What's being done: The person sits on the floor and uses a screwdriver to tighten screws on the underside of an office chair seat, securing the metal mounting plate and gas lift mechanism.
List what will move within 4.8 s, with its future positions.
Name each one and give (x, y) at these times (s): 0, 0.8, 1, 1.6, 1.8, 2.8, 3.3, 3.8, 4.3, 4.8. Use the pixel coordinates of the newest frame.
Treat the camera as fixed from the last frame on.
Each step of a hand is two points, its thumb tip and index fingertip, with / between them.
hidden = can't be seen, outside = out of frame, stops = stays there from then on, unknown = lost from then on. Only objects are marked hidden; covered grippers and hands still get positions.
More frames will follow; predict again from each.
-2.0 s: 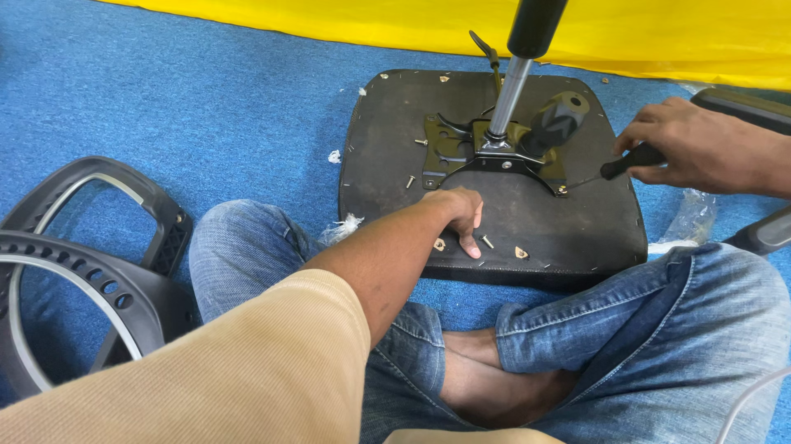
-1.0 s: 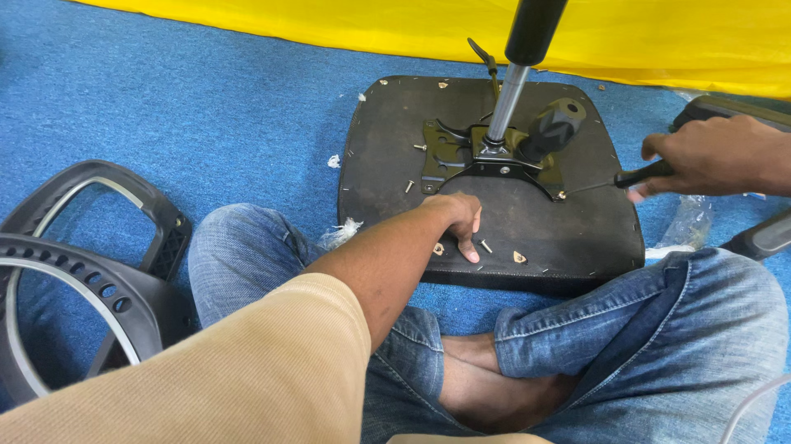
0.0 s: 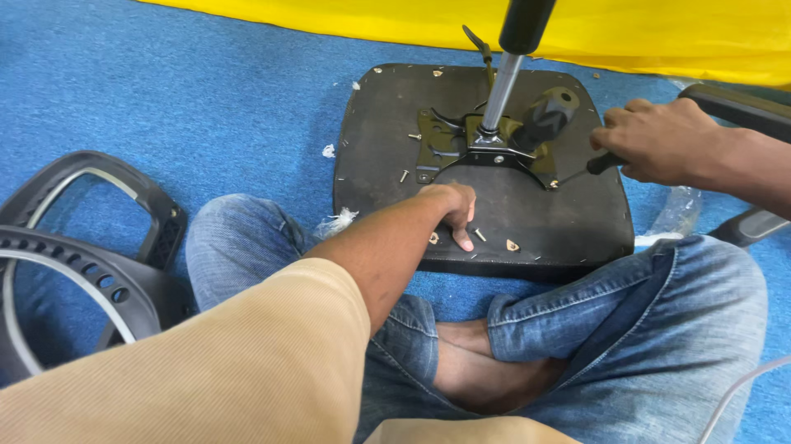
black-handled screwdriver: (601, 164) (600, 164) (607, 165) (602, 163) (600, 156) (596, 152) (605, 150) (612, 156) stops
right hand: (624, 172)/(603, 147) (594, 175)/(610, 130) (607, 150)/(625, 146) (603, 149)/(629, 149) (614, 167)/(607, 139) (586, 130)/(623, 141) (613, 123)/(635, 130) (612, 134)/(644, 143) (620, 144)/(644, 142) (635, 165)/(622, 145)

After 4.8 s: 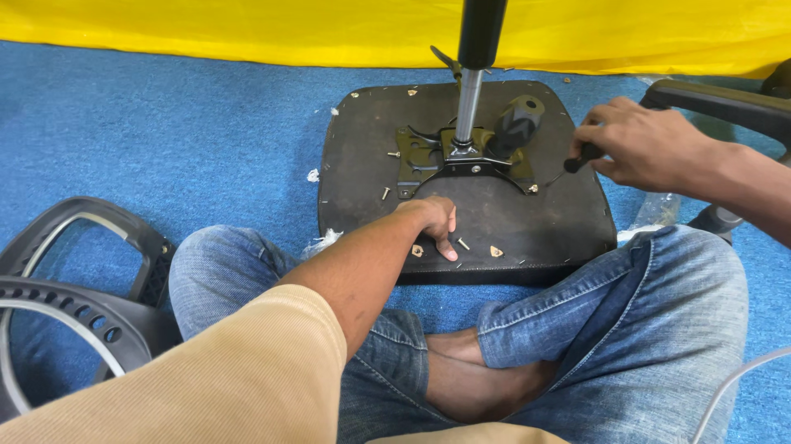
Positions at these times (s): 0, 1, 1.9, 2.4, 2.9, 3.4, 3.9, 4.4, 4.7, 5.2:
black-handled screwdriver: (577, 162) (579, 154) (572, 161) (579, 166) (586, 173) (582, 174) (545, 178) (537, 173) (537, 176) (537, 169)
right hand: (594, 169)/(582, 151) (594, 151)/(598, 132) (600, 160)/(576, 152) (597, 176)/(593, 150) (601, 183)/(614, 159) (588, 180)/(616, 196) (533, 186)/(544, 199) (527, 190)/(539, 195) stops

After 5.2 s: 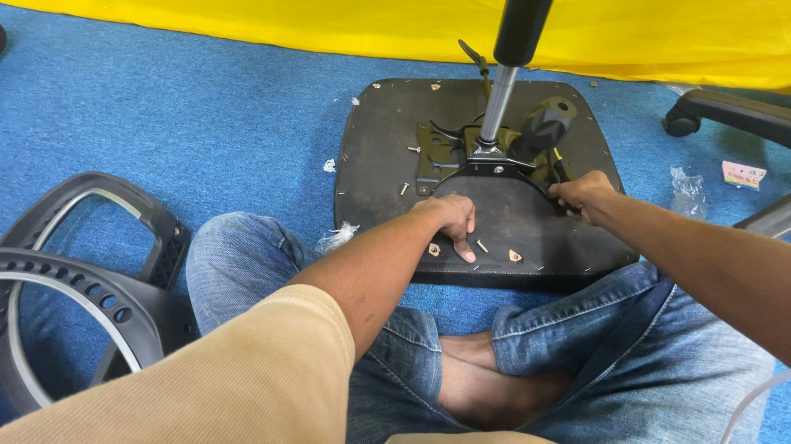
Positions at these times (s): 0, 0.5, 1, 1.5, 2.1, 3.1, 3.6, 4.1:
black-handled screwdriver: (562, 174) (572, 171) (568, 170) (579, 172) (574, 170) (573, 166) stops

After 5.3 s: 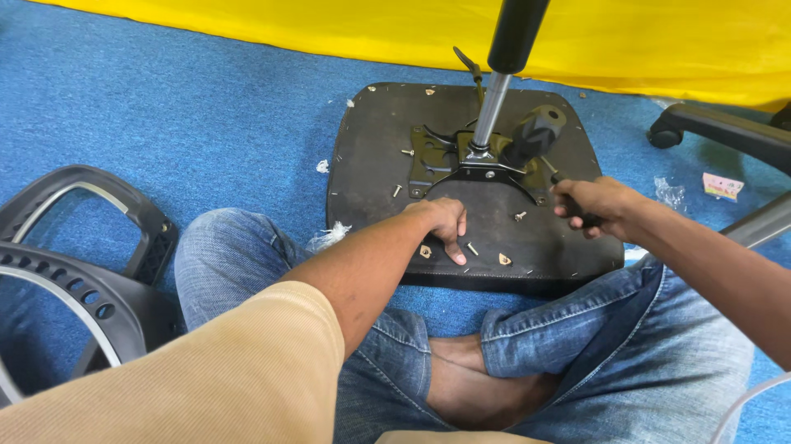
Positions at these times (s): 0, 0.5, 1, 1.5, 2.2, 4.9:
black-handled screwdriver: (565, 191) (599, 163) (593, 119) (598, 120) (587, 90) hidden
right hand: (553, 188)/(557, 203) (610, 166)/(648, 171) (602, 117)/(632, 110) (600, 120)/(632, 115) (601, 86)/(629, 76) unknown

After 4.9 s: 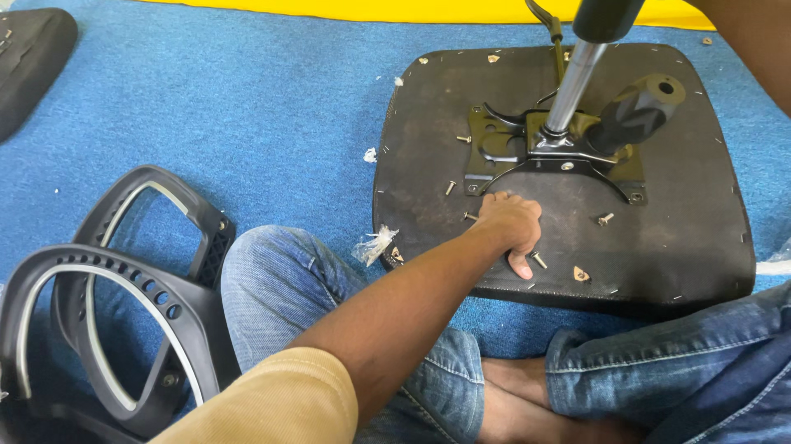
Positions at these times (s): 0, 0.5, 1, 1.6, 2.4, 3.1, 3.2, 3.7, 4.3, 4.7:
black-handled screwdriver: hidden hidden hidden hidden (678, 37) (511, 126) (503, 130) (447, 19) (446, 11) (446, 11)
left hand: (525, 277)/(527, 223) (527, 279)/(530, 223) (521, 282)/(520, 230) (522, 281)/(523, 247) (526, 283)/(528, 247) (524, 284)/(528, 244) (523, 286)/(526, 245) (525, 290)/(526, 252) (453, 161)/(442, 142) (431, 167)/(423, 146)

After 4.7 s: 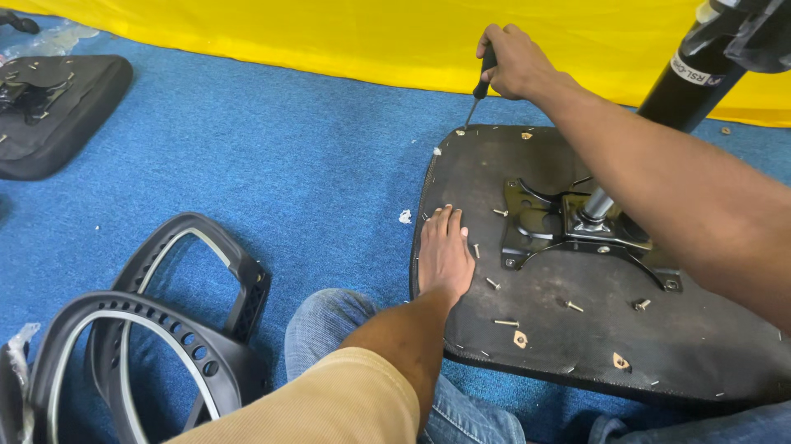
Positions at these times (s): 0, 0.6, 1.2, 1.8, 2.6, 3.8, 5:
black-handled screwdriver: (482, 86) (481, 91) (473, 92) (476, 88) (474, 91) (467, 98) (479, 100)
right hand: (486, 82)/(486, 53) (485, 85)/(482, 56) (479, 85)/(474, 57) (470, 62)/(496, 69) (479, 82)/(475, 73) (465, 81)/(474, 81) (480, 75)/(502, 87)

